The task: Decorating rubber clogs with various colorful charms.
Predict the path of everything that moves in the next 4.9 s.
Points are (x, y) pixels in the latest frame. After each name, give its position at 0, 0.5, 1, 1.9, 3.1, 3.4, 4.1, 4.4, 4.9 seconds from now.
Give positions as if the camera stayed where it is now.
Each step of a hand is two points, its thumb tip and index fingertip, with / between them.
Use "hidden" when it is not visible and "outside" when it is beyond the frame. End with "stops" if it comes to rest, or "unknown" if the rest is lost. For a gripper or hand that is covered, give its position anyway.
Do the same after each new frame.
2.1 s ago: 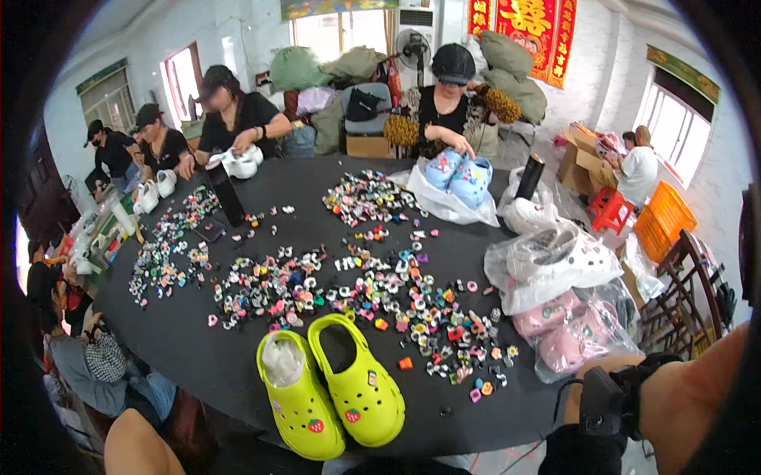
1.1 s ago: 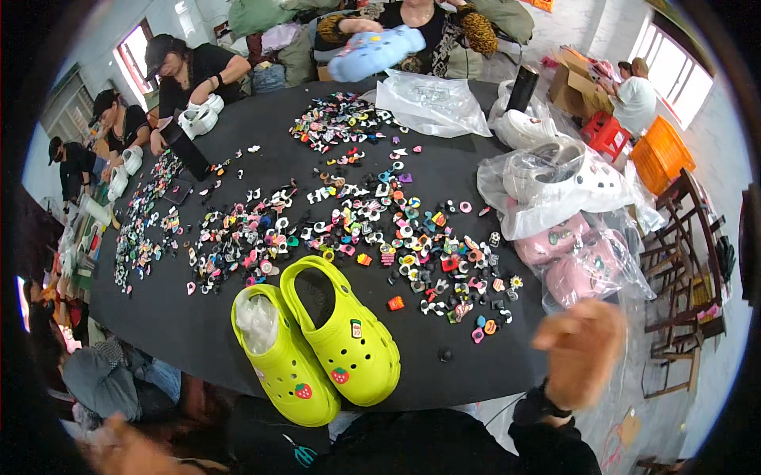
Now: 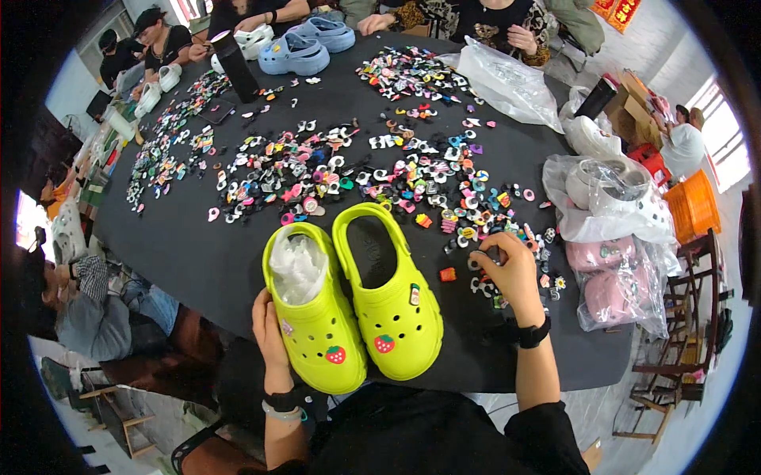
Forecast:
white daisy charm: (474, 264) (485, 277) (454, 317) stops
white daisy charm: (560, 283) (560, 283) (560, 283) (560, 283) (430, 331) (395, 316) (382, 314) (377, 314) (369, 314)
left hand: (265, 304)/(268, 289) (260, 305)/(265, 288) (271, 303)/(272, 286) (262, 301)/(274, 283) (320, 325)/(330, 287) (372, 297)/(380, 269) (392, 325)/(371, 299) (383, 323)/(370, 302) (379, 322)/(378, 306)
right hand: (476, 257)/(485, 249) (492, 280)/(491, 279) (452, 319)/(456, 312) (570, 299)/(571, 288) (436, 335)/(436, 323) (400, 325)/(402, 308) (395, 333)/(403, 311) (434, 376)/(434, 352) (449, 326)/(453, 306)

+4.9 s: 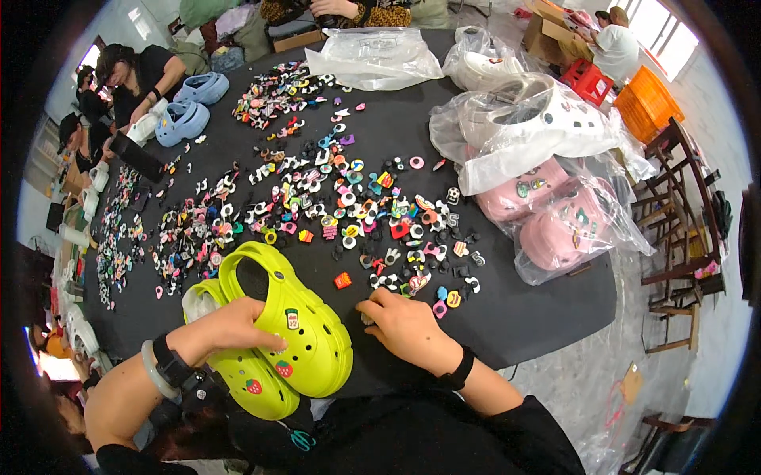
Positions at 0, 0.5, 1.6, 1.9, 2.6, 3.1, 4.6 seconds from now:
white daisy charm: (366, 317) (374, 297) (424, 234) (390, 259) (397, 256) (430, 194) (248, 396)
left hand: (285, 347)/(289, 332) (284, 355)/(283, 333) (283, 356)/(286, 335) (280, 356)/(284, 335) (287, 350)/(287, 329) (245, 378)/(214, 340) (258, 400)/(240, 388)
right hand: (368, 329)/(363, 309) (375, 310)/(370, 288) (431, 240)/(417, 230) (398, 263)/(392, 255) (405, 256)/(403, 253) (434, 195)/(434, 188) (258, 394)/(229, 367)

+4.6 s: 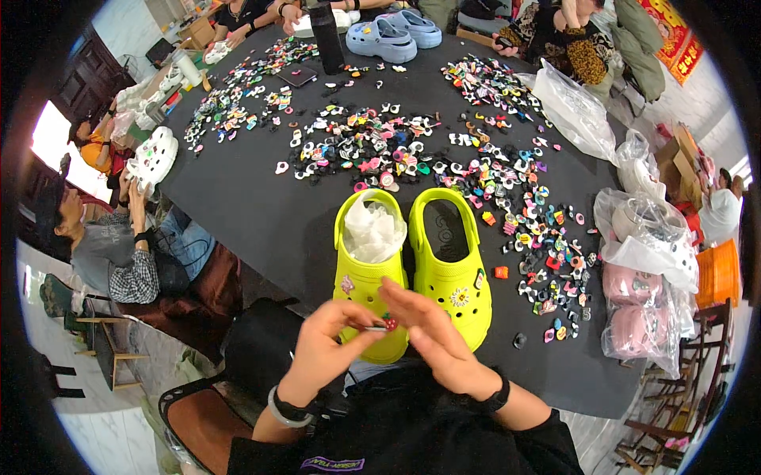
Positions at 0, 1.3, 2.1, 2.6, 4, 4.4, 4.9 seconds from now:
lime green clog with plastic stuffing: (371, 275) (378, 277) (373, 279) (379, 278) (252, 210) (236, 184) (238, 180)
lime green clog with bottle charm: (451, 268) (451, 268) (451, 268) (451, 268) (224, 158) (203, 162) (212, 156)
white daisy charm: (376, 328) (360, 304) (355, 303) (363, 298) (230, 214) hidden hidden
white daisy charm: (460, 297) (460, 297) (460, 297) (460, 297) (212, 157) hidden hidden
left hand: (373, 336)/(363, 315) (354, 306)/(362, 266) (356, 310)/(363, 291) (358, 296)/(365, 272) (217, 188)/(227, 167) (204, 168)/(205, 155) (229, 147)/(233, 134)
right hand: (412, 332)/(392, 291) (507, 319)/(507, 296) (517, 311)/(514, 300) (507, 313)/(506, 307) (498, 314)/(500, 306) (544, 335)/(545, 328) (657, 370)/(644, 357)

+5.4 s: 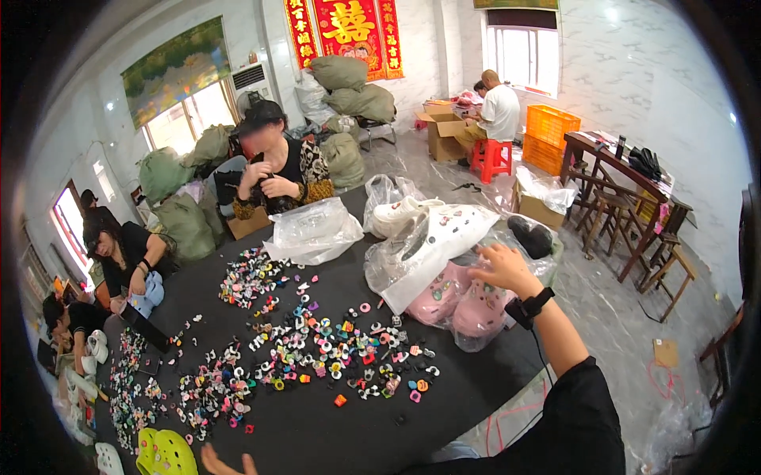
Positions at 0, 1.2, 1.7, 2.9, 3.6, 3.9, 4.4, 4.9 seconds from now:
white clog with round red charm: (442, 240) (423, 284) (306, 441) outside outside outside outside (356, 473)
white clog with colorful charms: hidden (447, 245) (337, 437) (281, 431) (281, 431) (279, 431) (322, 435) (336, 425)
clear plastic bag: (424, 252) (428, 273) (340, 411) (313, 449) (326, 443) (324, 441) (304, 443) outside
left hand: (245, 455)/(206, 446) (303, 474)/(281, 463) (291, 452)/(311, 438) (232, 472)/(223, 465) (236, 473)/(242, 470) (236, 469)/(245, 468) outside outside
right hand: (474, 277)/(482, 253) (486, 230)/(485, 228) (299, 392)/(291, 377) (364, 458)/(359, 454) outside/(309, 453) (296, 467)/(291, 450) (376, 467)/(364, 454) (388, 453)/(372, 440)

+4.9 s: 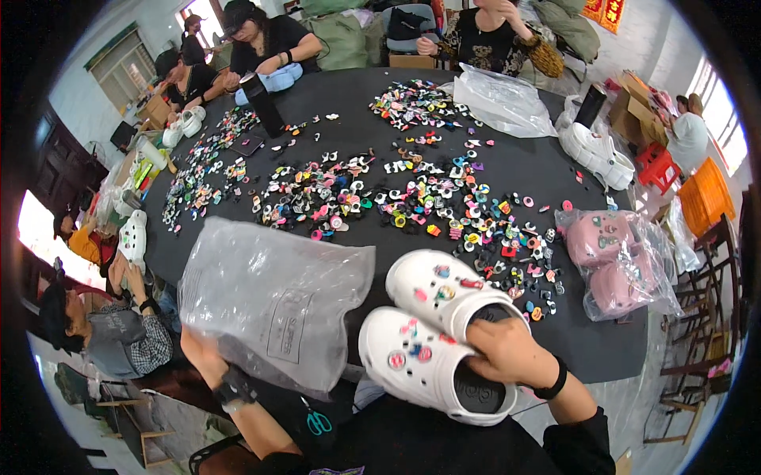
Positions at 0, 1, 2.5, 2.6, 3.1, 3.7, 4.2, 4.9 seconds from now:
white clog with round red charm: (433, 366) (341, 287) stops
white clog with colorful charms: (452, 302) (399, 253) stops
clear plastic bag: (276, 303) (242, 398) (381, 346) (418, 347) (483, 324) (460, 330) (463, 369) (408, 383)
left hand: (192, 318)/(196, 306) (185, 438)/(172, 416) (364, 413)/(359, 350) (370, 417)/(371, 362) (423, 405)/(442, 370) (435, 425)/(453, 407) (439, 382)/(436, 329) (394, 397)/(385, 380)
right hand: (470, 361)/(469, 339) (402, 389)/(384, 332) (396, 364)/(384, 308) (439, 338)/(434, 295) (530, 280)/(552, 266) (468, 322)/(464, 318) (485, 360)/(484, 333) (494, 418)/(500, 355)

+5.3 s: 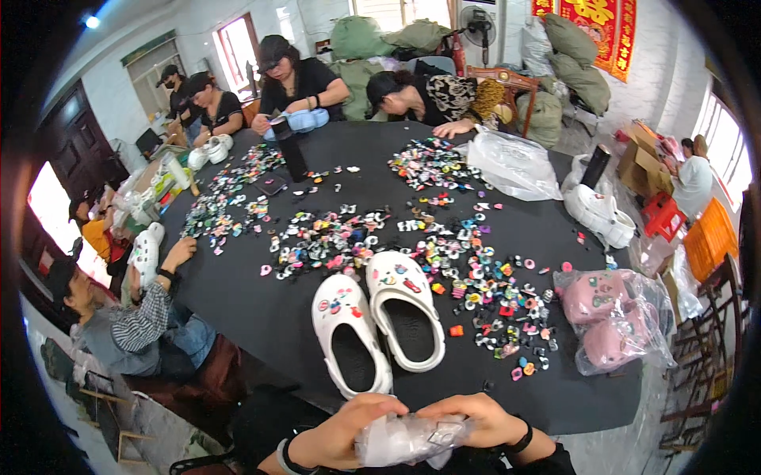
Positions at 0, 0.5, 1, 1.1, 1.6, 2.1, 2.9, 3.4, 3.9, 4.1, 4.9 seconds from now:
white clog with round red charm: (350, 336) (350, 336) (350, 336) (350, 336) (341, 328) (347, 334) (351, 337) (325, 331) (336, 331) stops
white clog with colorful charms: (404, 310) (404, 310) (404, 310) (404, 310) (404, 310) (395, 304) (398, 307) (427, 330) (415, 345) stops
clear plastic bag: (409, 438) (402, 438) (369, 422) (379, 416) (448, 329) (406, 339) (400, 321) (429, 351) (415, 367) (419, 368) (426, 369)
left hand: (399, 452)/(389, 399) (380, 450)/(406, 437) (379, 432)/(344, 389) (392, 437)/(353, 379) (385, 393)/(383, 379) (382, 403)/(376, 390) (379, 408)/(376, 394) (346, 403)/(339, 394) (348, 399)/(333, 372) (356, 395)/(357, 383) (362, 396)/(364, 389)
right hand: (440, 441)/(416, 408) (411, 433)/(381, 408) (399, 458)/(374, 434) (396, 446)/(371, 435) (466, 340)/(447, 328) (400, 369)/(398, 326) (402, 307)/(394, 304) (448, 334)/(431, 322) (433, 355)/(415, 346) (438, 355)/(420, 346) (441, 359)/(428, 346)

